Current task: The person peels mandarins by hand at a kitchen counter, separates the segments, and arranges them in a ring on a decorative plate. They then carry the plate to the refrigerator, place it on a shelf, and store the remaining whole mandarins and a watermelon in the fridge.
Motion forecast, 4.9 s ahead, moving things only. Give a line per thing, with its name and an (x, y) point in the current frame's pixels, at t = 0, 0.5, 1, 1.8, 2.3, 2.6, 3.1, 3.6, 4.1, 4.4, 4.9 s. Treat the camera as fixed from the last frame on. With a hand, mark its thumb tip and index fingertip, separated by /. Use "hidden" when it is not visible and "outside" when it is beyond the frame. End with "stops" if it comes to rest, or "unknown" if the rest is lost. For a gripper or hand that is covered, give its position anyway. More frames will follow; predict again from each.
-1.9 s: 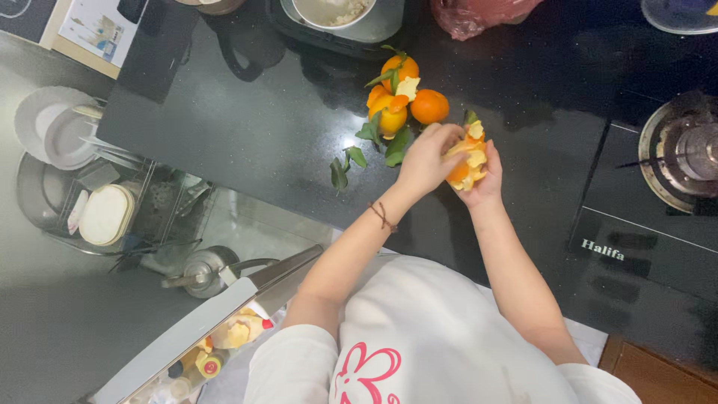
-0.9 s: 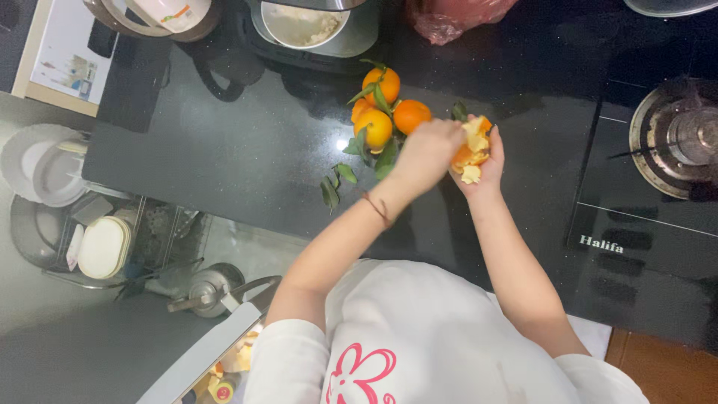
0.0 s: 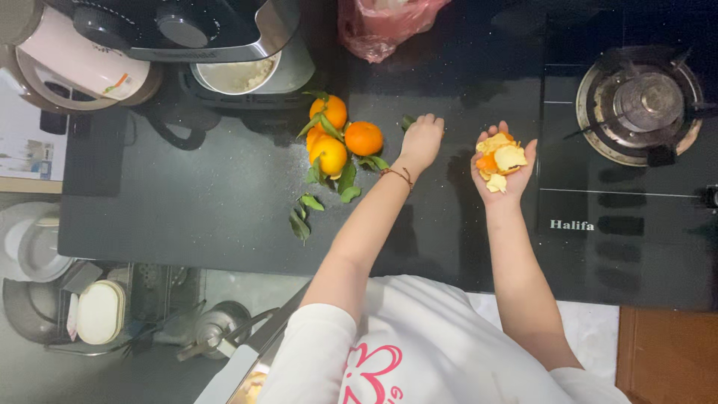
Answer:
handful of mandarin peels: (499, 160) (470, 153) (458, 146) (462, 147) (453, 149) (457, 152) (456, 149) (347, 155) (243, 332) outside outside
large curled mandarin peel: (315, 137) (315, 137) (315, 137) (318, 131) (332, 136) (312, 140) (339, 166) (256, 275) outside outside outside
whole yellow-orange mandarin: (329, 156) (329, 156) (299, 146) (258, 153) (258, 153) (258, 153) (258, 153) (258, 153) hidden hidden hidden
left hand: (442, 129)/(442, 123) (425, 176)/(427, 171) (318, 145)/(307, 129) (341, 128)/(335, 119) (332, 122)/(324, 121) (320, 130)/(312, 121) (346, 149)/(348, 139) (257, 259)/(249, 244) outside outside outside
right hand: (540, 132)/(504, 115) (504, 120)/(467, 110) (487, 110)/(449, 105) (490, 108)/(451, 104) (480, 112)/(443, 107) (484, 117)/(447, 112) (482, 114)/(445, 110) (348, 113)/(314, 131) (216, 310)/(206, 339) outside outside

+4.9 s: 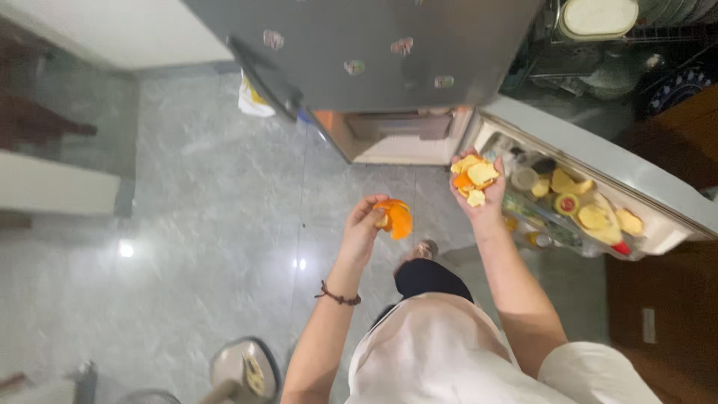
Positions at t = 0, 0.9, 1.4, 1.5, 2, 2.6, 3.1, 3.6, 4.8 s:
handful of mandarin peels: (473, 177) (435, 168) (440, 139) (442, 144) (449, 142) (443, 135) (435, 84) (416, 83) (398, 89)
large curled mandarin peel: (394, 218) (420, 152) (419, 141) (418, 139) (426, 75) (417, 84) stops
left hand: (381, 208)/(386, 197) (423, 144)/(428, 141) (420, 130)/(425, 126) (416, 128)/(421, 123) (427, 74)/(434, 54) (437, 145)/(451, 130) (423, 70)/(423, 64) (389, 84)/(386, 78) (411, 145)/(411, 141)
right hand: (502, 149)/(472, 146) (457, 160)/(444, 148) (464, 129)/(452, 119) (468, 134)/(454, 123) (472, 137)/(461, 128) (464, 130)/(459, 121) (449, 74)/(463, 63) (434, 84)/(443, 72) (438, 135)/(444, 118)

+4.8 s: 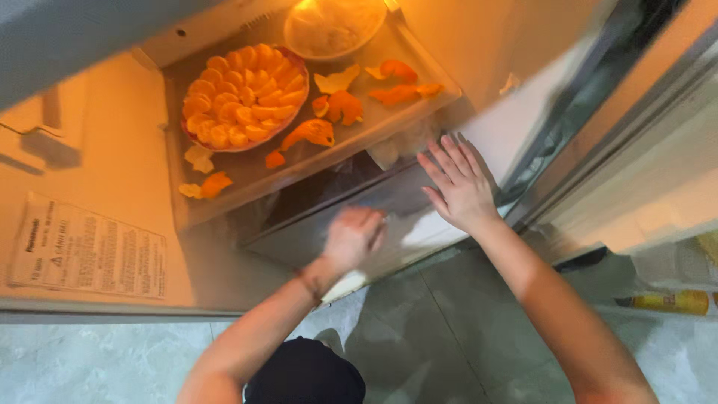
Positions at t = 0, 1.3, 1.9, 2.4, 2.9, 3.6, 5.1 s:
clear plastic crisper drawer: (342, 219) (369, 244) (381, 245) (371, 234) stops
left hand: (382, 230)/(380, 222) (362, 246)/(366, 239) (477, 325)/(479, 321) (305, 222)/(289, 231) (312, 207)/(308, 204) (307, 215)/(311, 216) (300, 233)/(302, 249)
right hand: (424, 188)/(420, 154) (408, 247)/(410, 208) (413, 276)/(433, 258) (401, 232)/(429, 231) (375, 225)/(407, 235) (373, 206)/(392, 218) (392, 197)/(404, 213)

